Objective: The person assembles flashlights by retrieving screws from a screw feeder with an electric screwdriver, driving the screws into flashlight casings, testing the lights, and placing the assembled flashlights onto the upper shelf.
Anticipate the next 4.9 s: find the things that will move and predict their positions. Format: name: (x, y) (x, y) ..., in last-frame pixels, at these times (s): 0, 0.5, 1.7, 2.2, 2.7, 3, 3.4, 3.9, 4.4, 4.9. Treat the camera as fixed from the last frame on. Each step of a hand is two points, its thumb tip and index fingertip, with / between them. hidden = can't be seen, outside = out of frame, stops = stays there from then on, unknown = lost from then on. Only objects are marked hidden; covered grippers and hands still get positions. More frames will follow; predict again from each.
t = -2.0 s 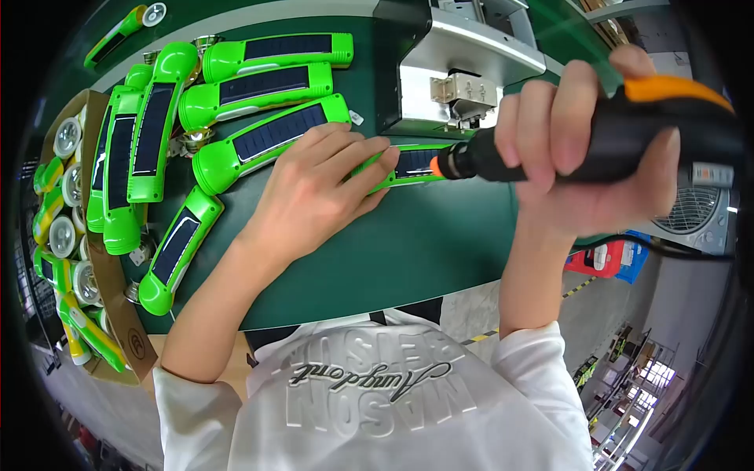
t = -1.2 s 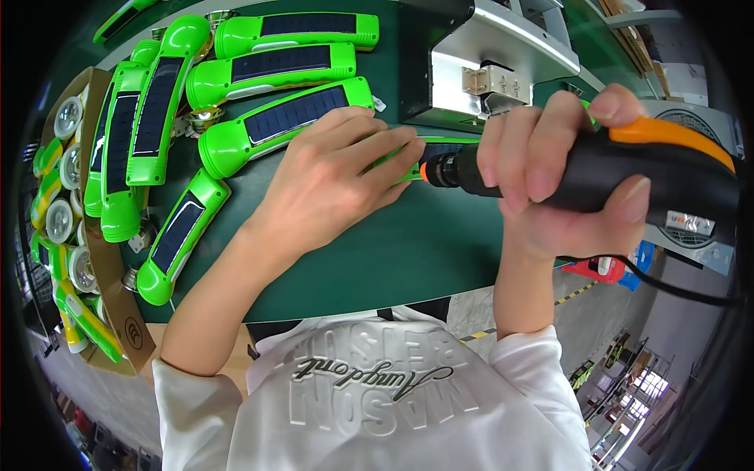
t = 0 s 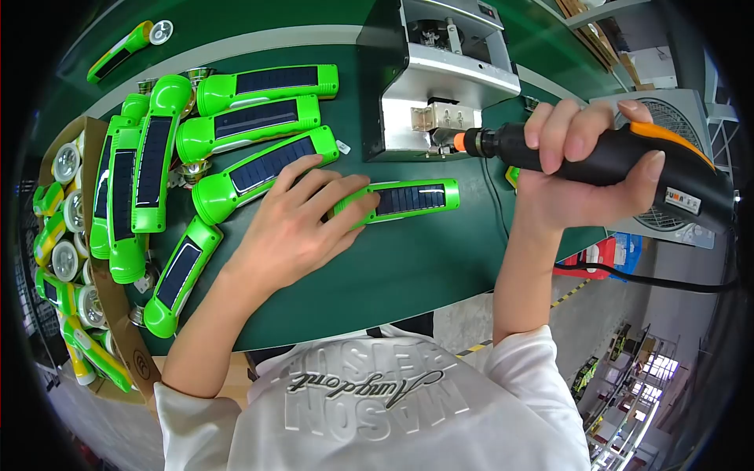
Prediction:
black and orange electric screwdriver: (601, 158) (527, 82) (488, 149) (504, 162) (552, 168) (671, 264) (623, 246) (616, 239) (657, 226) (635, 162)
green and yellow solar flashlight: (395, 200) (395, 200) (389, 202) (390, 201) (389, 208) (268, 184) outside outside stops
green and yellow solar flashlight: (121, 52) (121, 52) (121, 52) (121, 52) (121, 52) (121, 52) (121, 52) (121, 52) hidden (74, 330)
left hand: (351, 228)/(369, 198) (360, 228)/(379, 207) (359, 225)/(373, 207) (358, 226)/(373, 211) (358, 238)/(382, 219) (217, 276)/(204, 224) outside outside unknown
right hand: (666, 174)/(625, 95) (568, 17)/(531, 2) (564, 137)/(487, 62) (488, 167)/(446, 111) (441, 193)/(447, 132) (687, 285)/(685, 228) (635, 263)/(622, 223) (623, 253)/(612, 214) (677, 230)/(671, 177) (637, 141)/(618, 99)

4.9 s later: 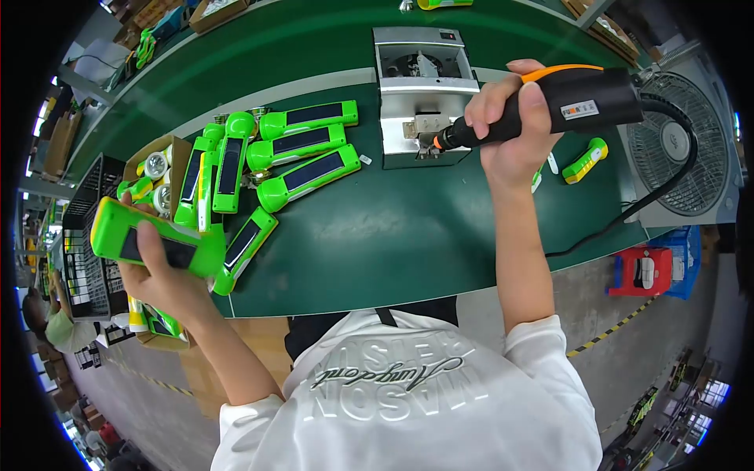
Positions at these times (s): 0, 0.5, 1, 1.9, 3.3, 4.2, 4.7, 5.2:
black and orange electric screwdriver: (544, 106) (458, 64) (512, 105) (479, 124) (441, 98) (494, 163) (492, 170) (531, 141)
green and yellow solar flashlight: (159, 244) (375, 212) (369, 202) (366, 199) (376, 198) (377, 199) (376, 199) (394, 195)
left hand: (139, 218)/(117, 203) (403, 232)/(417, 186) (401, 206)/(403, 186) (404, 212)/(404, 183) (416, 206)/(415, 187) (416, 206)/(416, 187) (415, 207)/(416, 187) (430, 210)/(433, 185)
right hand: (526, 85)/(513, 63) (430, 30)/(427, 31) (525, 86)/(479, 60) (458, 128)/(444, 104) (441, 22)/(429, 29) (472, 154)/(466, 133) (454, 167)/(459, 156) (567, 122)/(530, 82)

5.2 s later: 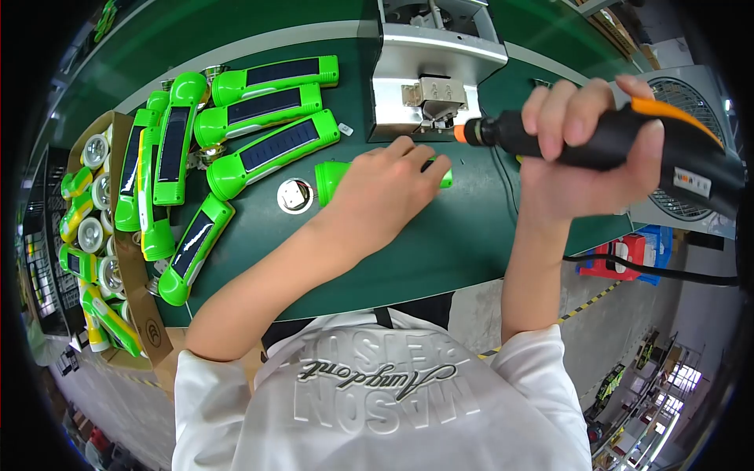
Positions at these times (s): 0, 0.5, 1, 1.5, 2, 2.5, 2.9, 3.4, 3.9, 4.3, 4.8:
black and orange electric screwdriver: (607, 144) (504, 62) (489, 119) (486, 123) (464, 149) (553, 108) (535, 88) (493, 65) (425, 62) (434, 71) (432, 80)
green and yellow solar flashlight: (383, 177) (390, 175) (396, 166) (386, 167) (385, 169) (400, 168) (400, 169) (401, 171) (396, 171) (392, 173) (391, 174)
left hand: (428, 197)/(435, 167) (333, 200)/(373, 164) (354, 191)/(375, 157) (354, 194)/(374, 159) (353, 193)/(369, 164) (350, 196)/(371, 163) (345, 188)/(373, 169) (349, 193)/(377, 172) stops
right hand: (658, 138)/(617, 71) outside (564, 97)/(480, 29) (510, 114)/(445, 53) (451, 156)/(427, 105) (658, 128)/(600, 42) (603, 76)/(537, 10) outside (495, 35)/(417, 0) (458, 63)/(402, 43) (416, 91)/(391, 64)

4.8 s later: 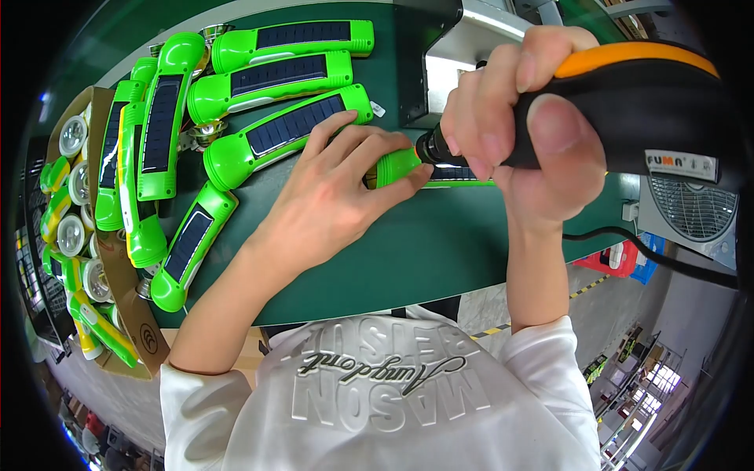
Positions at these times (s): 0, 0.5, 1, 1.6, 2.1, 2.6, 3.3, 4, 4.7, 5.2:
black and orange electric screwdriver: (589, 115) (640, 182) (656, 268) (665, 261) (669, 253) (669, 282) (674, 276) (684, 152) (607, 49) (620, 113)
green and yellow solar flashlight: (434, 171) (444, 167) (441, 176) (319, 18) outside outside outside hidden hidden hidden
green and yellow solar flashlight: (574, 131) (574, 131) (574, 131) (574, 131) (574, 131) (574, 131) (519, 238) (378, 187) (375, 177) (374, 179)
left hand: (385, 193)/(420, 173) (388, 194)/(420, 168) (400, 200)/(426, 170) (200, 64)/outside outside (627, 61)/(642, 69) (526, 273)/(580, 231) (433, 213)/(454, 170) (439, 201)/(448, 158) (438, 197)/(442, 153)
right hand: (565, 120)/(530, 65) (709, 238)/(695, 110) (670, 268)/(666, 217) (657, 264)/(650, 220) (654, 235)/(654, 213) (657, 260)/(667, 246) (673, 271)/(672, 233) (699, 145)/(684, 87) outside (634, 93)/(600, 40)

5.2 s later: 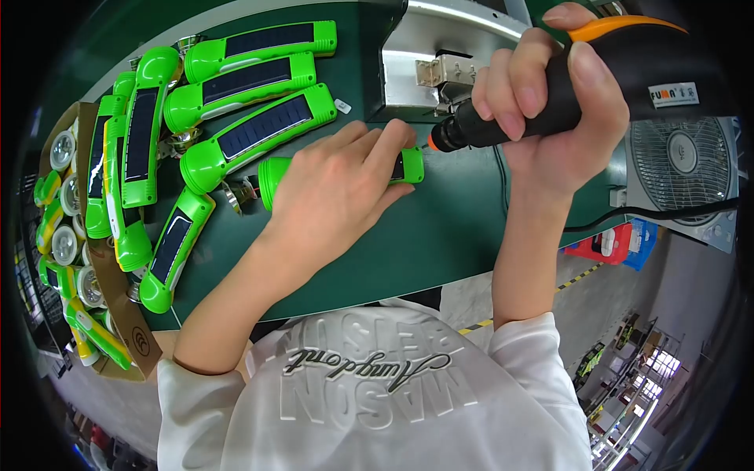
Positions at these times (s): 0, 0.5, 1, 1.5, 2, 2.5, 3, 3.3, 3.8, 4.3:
black and orange electric screwdriver: (577, 85) (562, 113) (559, 134) (620, 137) (529, 45) (562, 168) (546, 188) (548, 205) (651, 152) (533, 47)
green and yellow solar flashlight: (342, 174) (340, 175) (341, 174) (342, 173) (343, 175) (342, 174) (343, 174) (340, 173) (373, 163) (386, 159)
left hand: (403, 188)/(402, 145) (400, 187)/(397, 146) (399, 187)/(396, 145) (401, 184)/(400, 140) (406, 188)/(406, 158) (400, 185)/(403, 159) (400, 186)/(405, 159) (400, 186)/(406, 159) (421, 188)/(433, 150) (329, 185)/(363, 146)
right hand: (591, 62)/(550, 12) (565, 108)/(532, 63) (541, 131)/(520, 87) (701, 180)/(684, 90) unknown

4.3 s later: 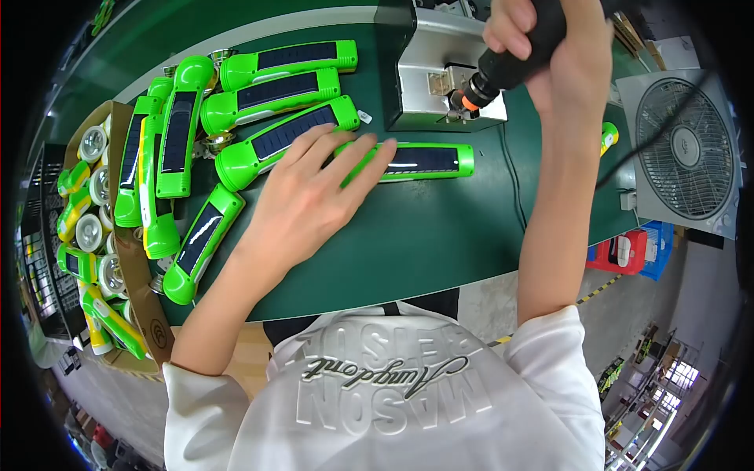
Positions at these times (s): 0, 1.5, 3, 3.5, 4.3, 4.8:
black and orange electric screwdriver: (518, 49) (505, 139) (585, 37) (581, 39) (531, 34) (527, 56)
green and yellow solar flashlight: (404, 161) (397, 157) (425, 156) (423, 158) (418, 155) (422, 177)
left hand: (353, 184)/(384, 147) (391, 177)/(388, 153) (392, 180)/(385, 151) (395, 177)/(378, 137) (398, 179)/(378, 133) (397, 189)/(377, 133)
right hand: outside (531, 140)/(468, 71) outside (551, 7)/outside (445, 42)/(447, 26) (433, 52)/(441, 40)

